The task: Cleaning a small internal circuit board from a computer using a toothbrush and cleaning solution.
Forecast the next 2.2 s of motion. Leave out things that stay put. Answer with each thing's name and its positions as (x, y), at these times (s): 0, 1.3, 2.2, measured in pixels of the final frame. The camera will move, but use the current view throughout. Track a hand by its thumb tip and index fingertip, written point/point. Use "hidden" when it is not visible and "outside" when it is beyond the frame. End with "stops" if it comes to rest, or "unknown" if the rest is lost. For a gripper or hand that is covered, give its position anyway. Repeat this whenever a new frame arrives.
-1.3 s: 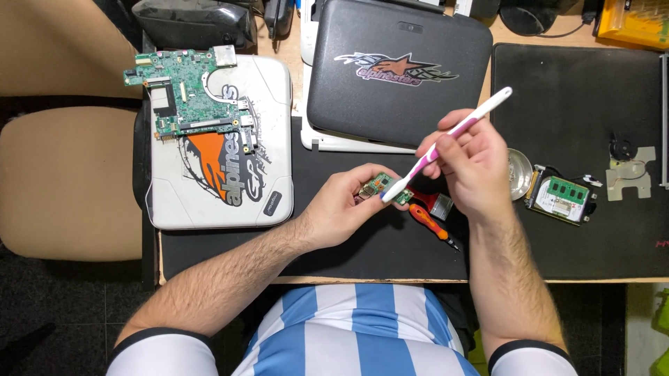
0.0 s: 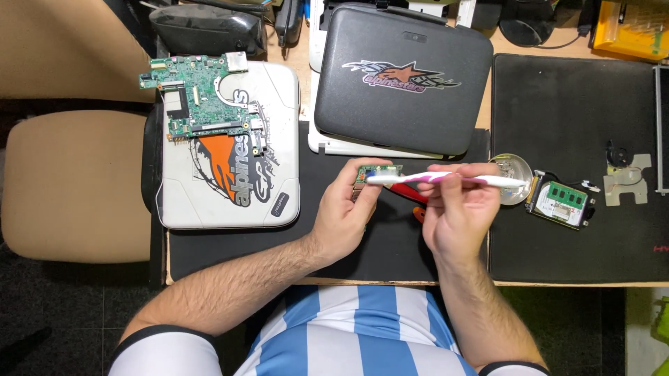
white and purple toothbrush: (445, 180) (453, 177) (461, 178)
left hand: (373, 180)/(386, 161) (383, 183)/(396, 168) (382, 188)/(396, 171)
right hand: (453, 172)/(464, 170) (466, 170)/(474, 169) (473, 170)/(482, 169)

